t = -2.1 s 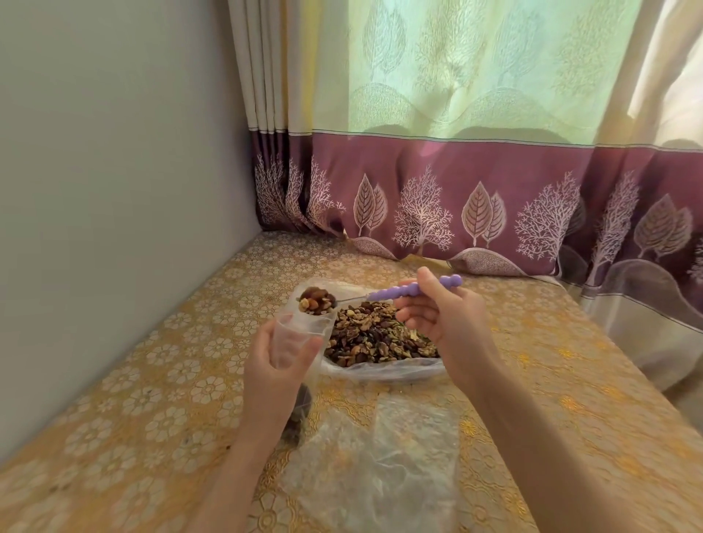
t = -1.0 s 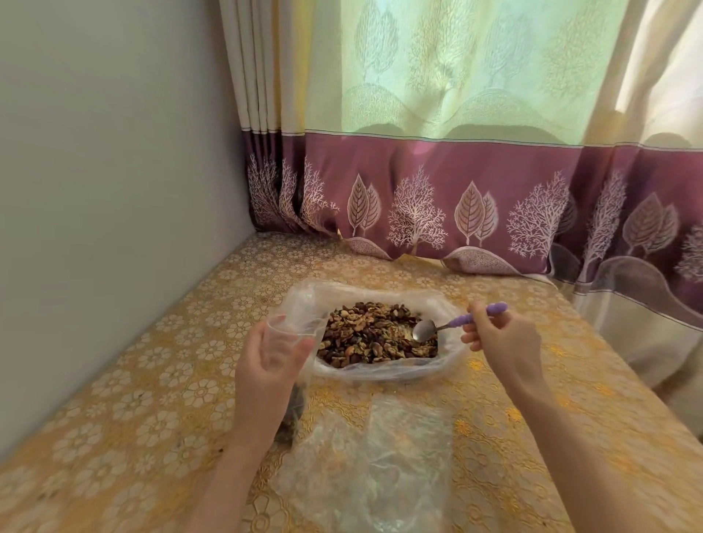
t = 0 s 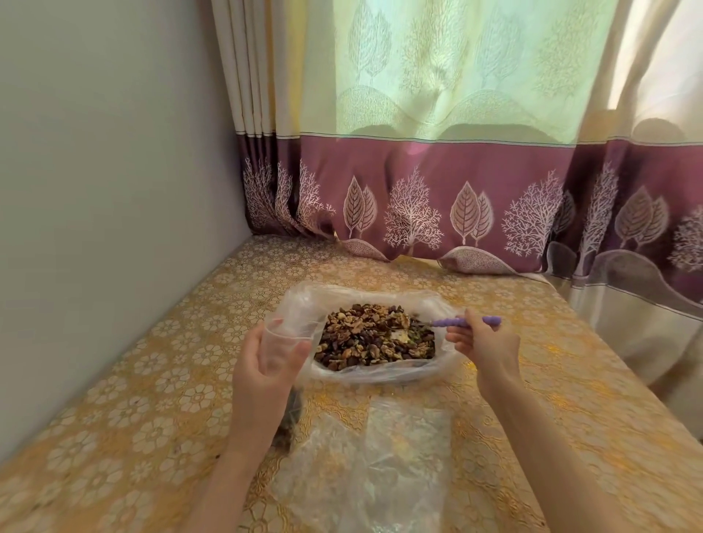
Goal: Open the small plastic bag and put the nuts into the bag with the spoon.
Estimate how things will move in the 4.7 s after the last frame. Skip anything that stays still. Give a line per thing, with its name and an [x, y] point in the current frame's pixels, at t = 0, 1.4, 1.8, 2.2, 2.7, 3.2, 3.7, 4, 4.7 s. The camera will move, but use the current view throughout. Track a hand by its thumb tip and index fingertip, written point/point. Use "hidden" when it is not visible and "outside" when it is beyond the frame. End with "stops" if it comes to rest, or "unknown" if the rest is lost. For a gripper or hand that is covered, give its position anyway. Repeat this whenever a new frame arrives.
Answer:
metal spoon with purple handle: [442, 323] [428, 295] [445, 320] [428, 321] [440, 319] [394, 291] [349, 308] [414, 289] [461, 323]
right hand: [468, 308]/[449, 322] [453, 276]/[437, 297] [455, 296]/[449, 319] [436, 307]/[425, 319] [465, 307]/[446, 320] [428, 267]/[407, 292] [378, 292]/[363, 296] [442, 275]/[424, 291] [479, 304]/[464, 323]

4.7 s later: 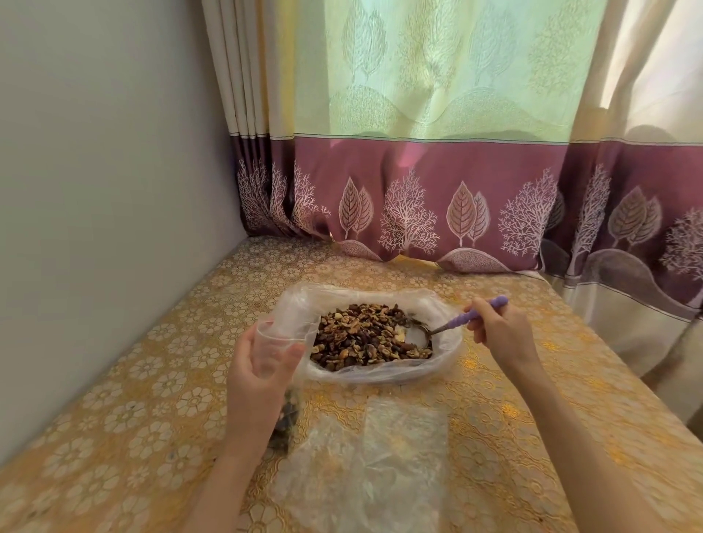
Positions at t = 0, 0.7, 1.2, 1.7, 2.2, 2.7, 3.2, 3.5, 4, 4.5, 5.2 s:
metal spoon with purple handle: [457, 321] [455, 326] [392, 278] [340, 295] [434, 301] [430, 320] [425, 317] [414, 292] [344, 315] [418, 297] [414, 324]
right hand: [474, 302]/[460, 321] [479, 313]/[464, 327] [426, 254]/[412, 278] [365, 269]/[351, 284] [457, 276]/[444, 297] [445, 301]/[428, 320] [452, 304]/[433, 318] [448, 275]/[429, 293] [372, 297]/[357, 302] [440, 276]/[429, 293] [424, 311]/[410, 322]

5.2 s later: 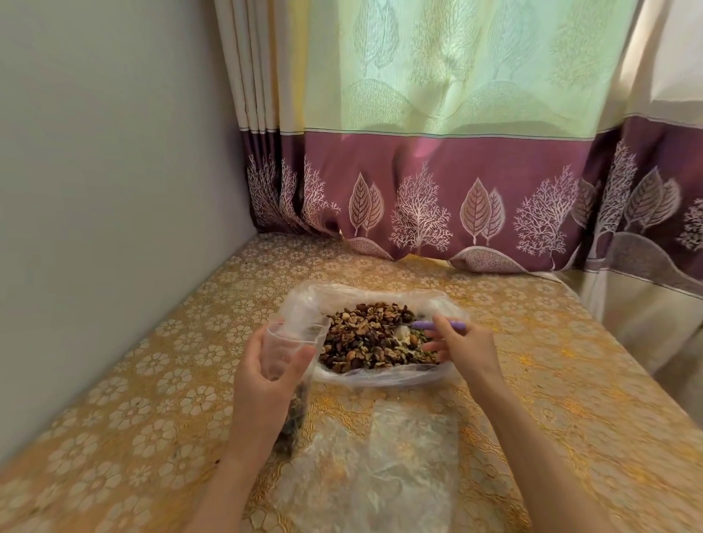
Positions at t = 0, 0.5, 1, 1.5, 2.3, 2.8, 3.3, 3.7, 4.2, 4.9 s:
metal spoon with purple handle: [424, 326] [424, 317] [366, 307] [375, 302] [422, 322] [427, 322] [396, 291] [355, 317] [447, 301] [446, 325]
right hand: [435, 314]/[420, 325] [444, 313]/[431, 317] [401, 293]/[385, 302] [409, 292]/[393, 293] [436, 309]/[422, 321] [446, 319]/[432, 323] [435, 286]/[418, 290] [396, 305]/[378, 303] [479, 287]/[466, 288] [468, 310]/[454, 322]

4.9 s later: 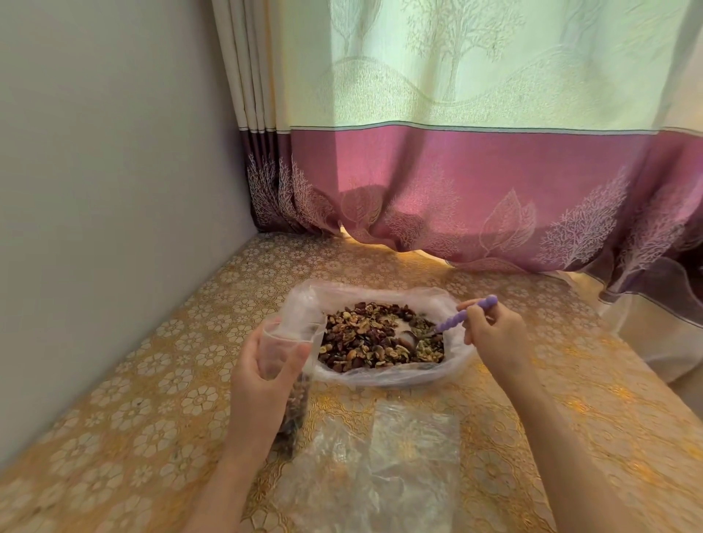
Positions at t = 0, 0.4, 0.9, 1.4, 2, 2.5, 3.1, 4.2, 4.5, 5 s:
metal spoon with purple handle: [447, 323] [449, 332] [449, 308] [368, 306] [442, 304] [433, 321] [425, 323] [358, 306] [425, 293] [445, 324]
left hand: [309, 352]/[285, 317] [310, 353]/[284, 317] [320, 352]/[290, 333] [319, 356]/[291, 325] [303, 349]/[291, 332] [293, 345]/[285, 332] [297, 344]/[285, 327] [299, 347]/[269, 317] [298, 343]/[275, 317] [295, 343]/[283, 325]
right hand: [469, 308]/[455, 320] [478, 318]/[463, 324] [484, 298]/[469, 305] [404, 288]/[386, 296] [464, 284]/[443, 296] [448, 312]/[436, 320] [451, 321]/[445, 323] [396, 303]/[374, 296] [453, 285]/[436, 286] [468, 308]/[451, 325]

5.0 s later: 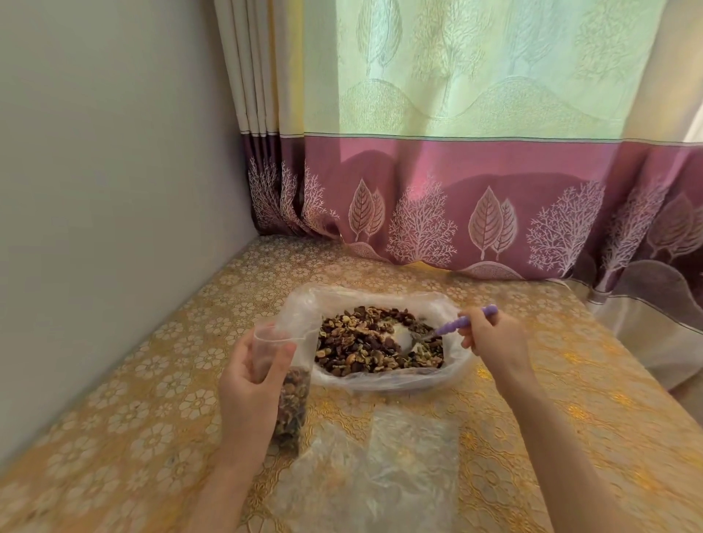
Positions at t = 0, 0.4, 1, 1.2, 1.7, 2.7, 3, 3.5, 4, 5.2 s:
metal spoon with purple handle: [445, 329] [428, 337] [430, 317] [412, 297] [348, 315] [442, 330] [423, 338] [433, 334] [429, 309] [435, 313]
small clear zip bag with nuts: [282, 386] [284, 385] [287, 386] [288, 386] [289, 386] [297, 385] [303, 381] [308, 374] [316, 375] [317, 387]
left hand: [294, 348]/[282, 329] [299, 349]/[281, 322] [302, 349]/[285, 328] [306, 349]/[292, 327] [305, 352]/[290, 326] [319, 395]/[311, 345] [321, 382]/[308, 339] [338, 387]/[313, 334] [333, 390]/[303, 336] [333, 375]/[321, 331]
right hand: [468, 313]/[450, 330] [455, 333]/[438, 335] [464, 312]/[449, 314] [450, 292]/[434, 298] [388, 307]/[367, 302] [465, 313]/[452, 325] [450, 329]/[435, 335] [463, 328]/[449, 329] [465, 306]/[452, 308] [460, 303]/[448, 308]

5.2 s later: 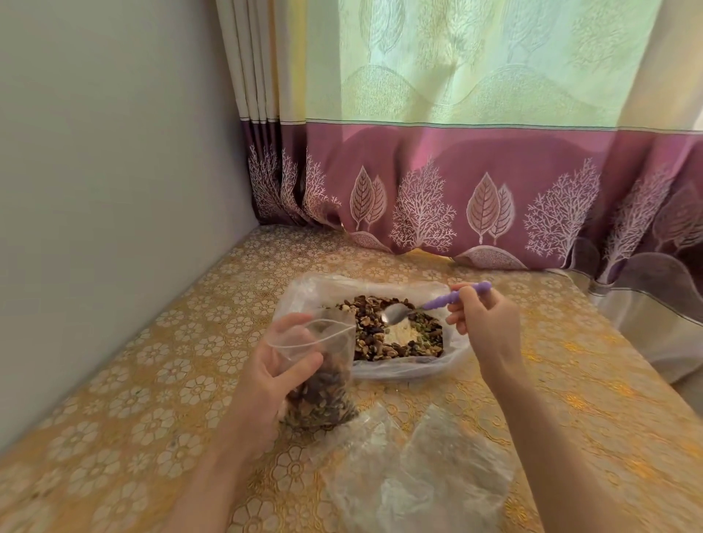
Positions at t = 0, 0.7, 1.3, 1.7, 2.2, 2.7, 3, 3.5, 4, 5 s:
metal spoon with purple handle: [435, 302] [404, 325] [424, 308] [402, 284] [383, 295] [437, 303] [448, 316] [425, 331] [440, 308] [392, 280]
small clear zip bag with nuts: [315, 374] [323, 371] [324, 367] [324, 367] [325, 367] [309, 358] stops
left hand: [331, 362]/[320, 319] [353, 386]/[341, 343] [354, 392]/[330, 337] [353, 393]/[330, 334] [355, 394]/[329, 336] [341, 378]/[315, 330] [339, 378]/[316, 330] [338, 378]/[314, 327] [334, 372]/[316, 327] [339, 381]/[319, 336]
right hand: [461, 292]/[448, 297] [425, 320]/[411, 324] [453, 302]/[440, 304] [447, 274]/[428, 279] [425, 283]/[404, 281] [464, 289]/[448, 296] [469, 299]/[454, 311] [451, 318]/[437, 322] [473, 299]/[458, 302] [431, 275]/[414, 269]

